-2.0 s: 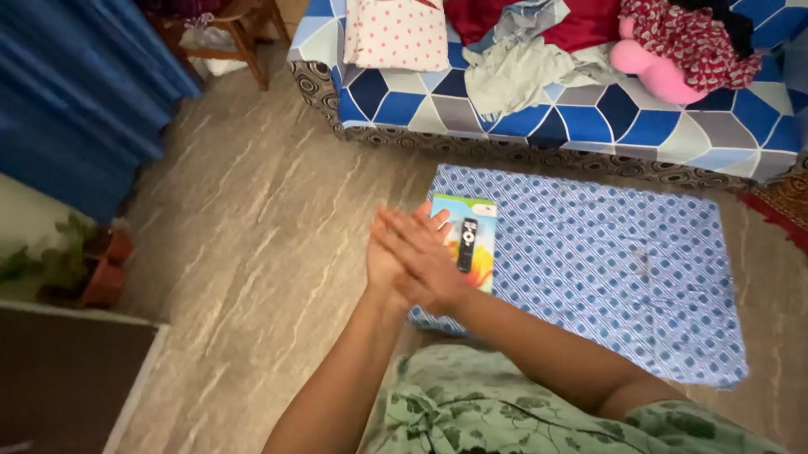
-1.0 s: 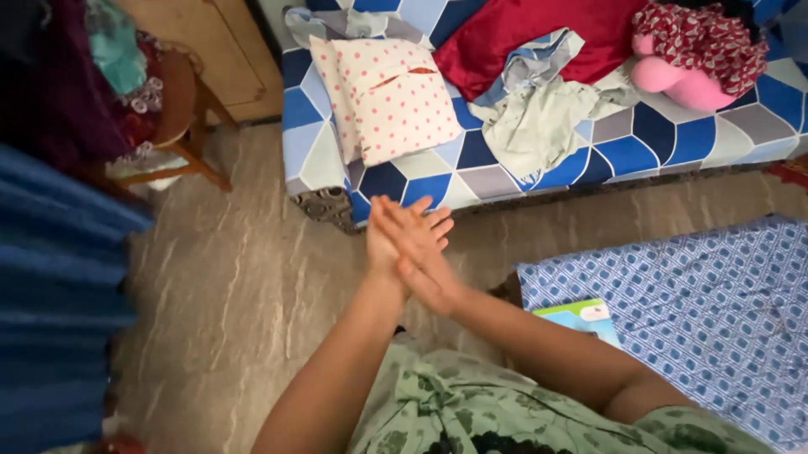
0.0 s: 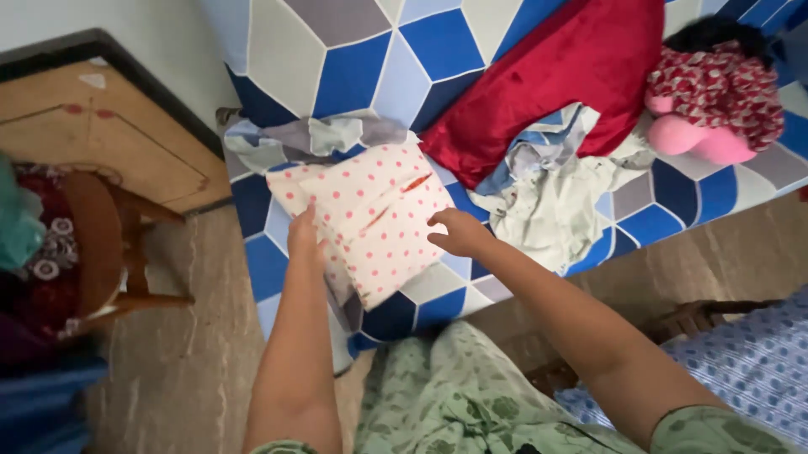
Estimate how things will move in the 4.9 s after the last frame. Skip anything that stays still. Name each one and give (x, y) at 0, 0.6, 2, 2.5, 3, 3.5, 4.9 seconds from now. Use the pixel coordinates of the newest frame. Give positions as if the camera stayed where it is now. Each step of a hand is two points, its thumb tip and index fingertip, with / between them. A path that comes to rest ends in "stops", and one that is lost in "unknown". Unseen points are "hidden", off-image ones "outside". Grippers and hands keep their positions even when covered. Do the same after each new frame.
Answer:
white pink-dotted cushions: (375, 221) (368, 229) (633, 139) (604, 144) (589, 144) stops
blue and grey patterned cloth: (322, 136) (312, 143) (747, 149) (732, 117) (618, 75) (578, 73) (604, 84)
red and white printed garment: (717, 91) (717, 91) (717, 91) (717, 91) (717, 91) (707, 94) (662, 42)
black garment: (720, 35) (720, 35) (720, 35) (720, 35) (720, 35) (720, 35) (737, 45)
left hand: (313, 210)/(313, 213) (334, 202)/(317, 200) (622, 81)/(619, 68) (567, 156)/(593, 129) (598, 73)/(581, 62) (593, 104)/(581, 92) (623, 10)/(596, 2)
right hand: (431, 240)/(431, 227) (338, 158)/(332, 130) (725, 199)/(761, 187) (713, 142)/(735, 133) (634, 122)/(651, 98) (667, 108)/(687, 92) (733, 66)/(758, 70)

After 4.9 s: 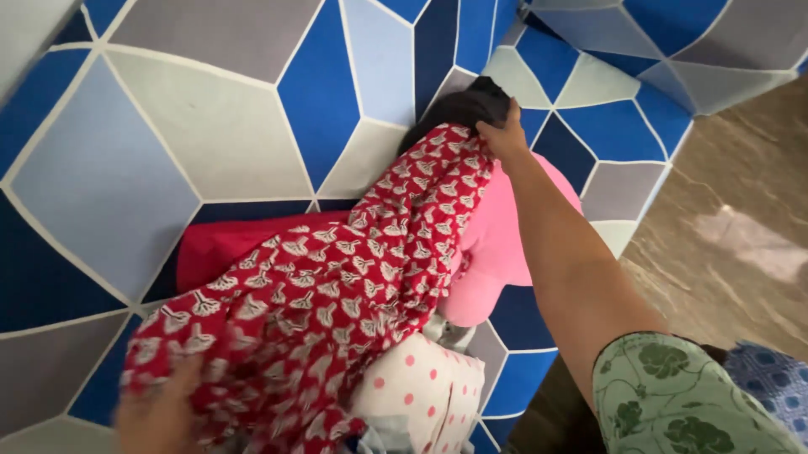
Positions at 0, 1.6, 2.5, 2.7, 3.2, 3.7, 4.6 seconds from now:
red and white printed garment: (322, 296) (285, 340) (285, 340) (285, 340) (285, 340) (285, 340) hidden
black garment: (461, 111) outside outside outside outside outside hidden
left hand: (208, 349)/(178, 330) outside unknown

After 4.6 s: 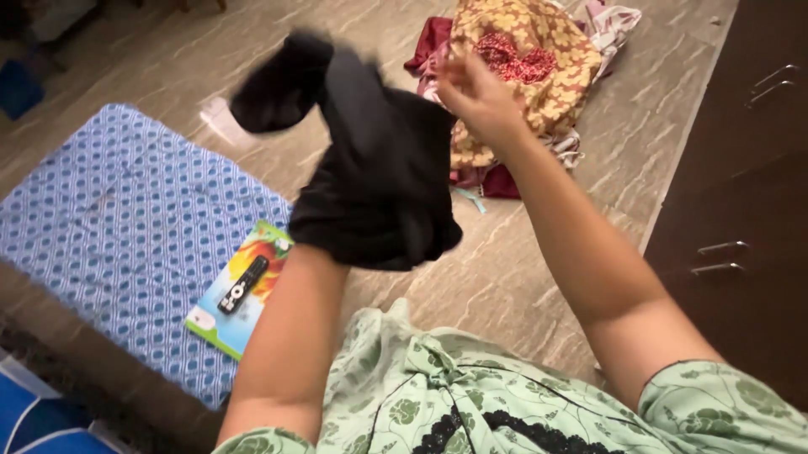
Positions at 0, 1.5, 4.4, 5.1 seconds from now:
black garment: (376, 170) outside outside outside
left hand: (335, 126)/(368, 122) outside outside outside
right hand: (433, 88)/(433, 68) outside outside outside

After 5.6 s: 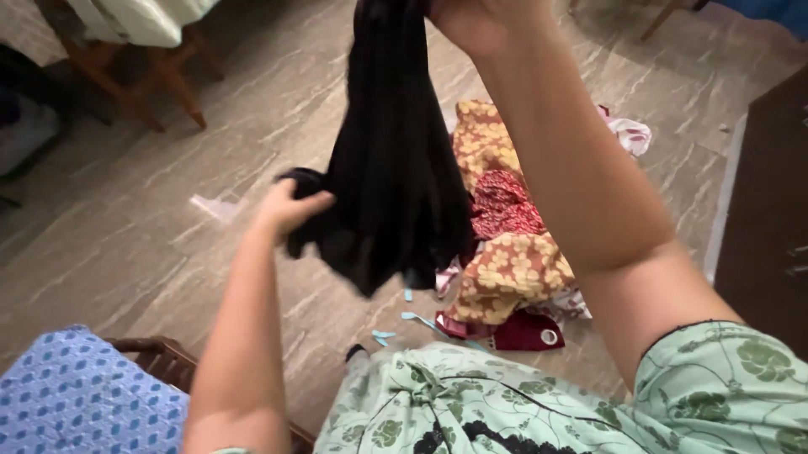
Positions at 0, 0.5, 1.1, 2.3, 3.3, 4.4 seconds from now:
black garment: (391, 164) (338, 60) (446, 2) outside outside outside
left hand: (329, 198)/(307, 188) (364, 139)/(287, 76) outside outside outside outside

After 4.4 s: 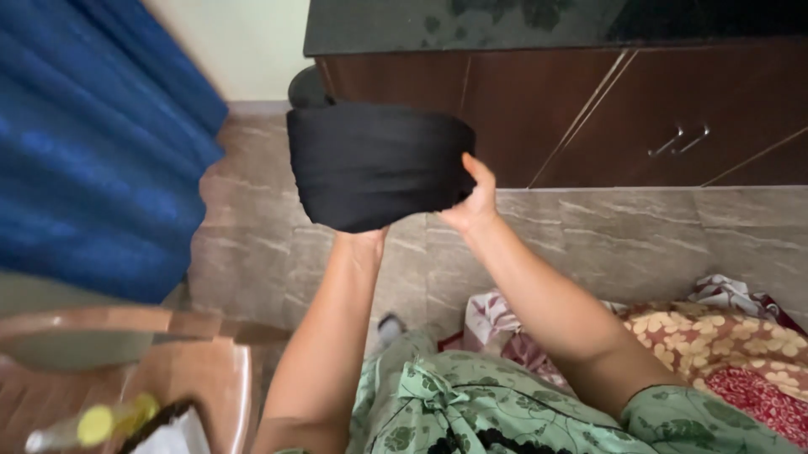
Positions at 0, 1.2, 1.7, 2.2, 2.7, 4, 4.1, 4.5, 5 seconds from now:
black garment: (379, 164) outside outside outside outside hidden hidden hidden hidden
left hand: (335, 139)/(363, 121) outside outside outside outside outside outside outside outside
right hand: (465, 154)/(433, 146) outside outside outside outside outside outside outside outside

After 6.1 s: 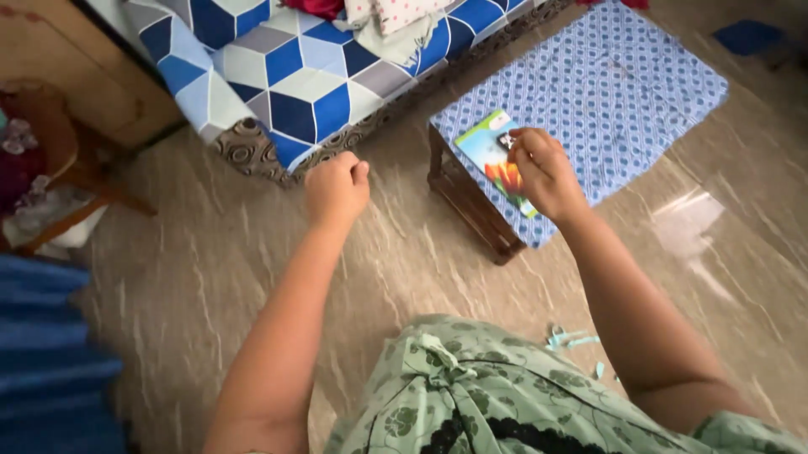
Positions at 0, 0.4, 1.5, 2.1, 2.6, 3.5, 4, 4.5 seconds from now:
left hand: (365, 163)/(356, 172) (331, 46)/(332, 50) outside outside outside outside outside outside
right hand: (519, 150)/(515, 159) (426, 6)/(425, 15) outside outside outside outside outside outside

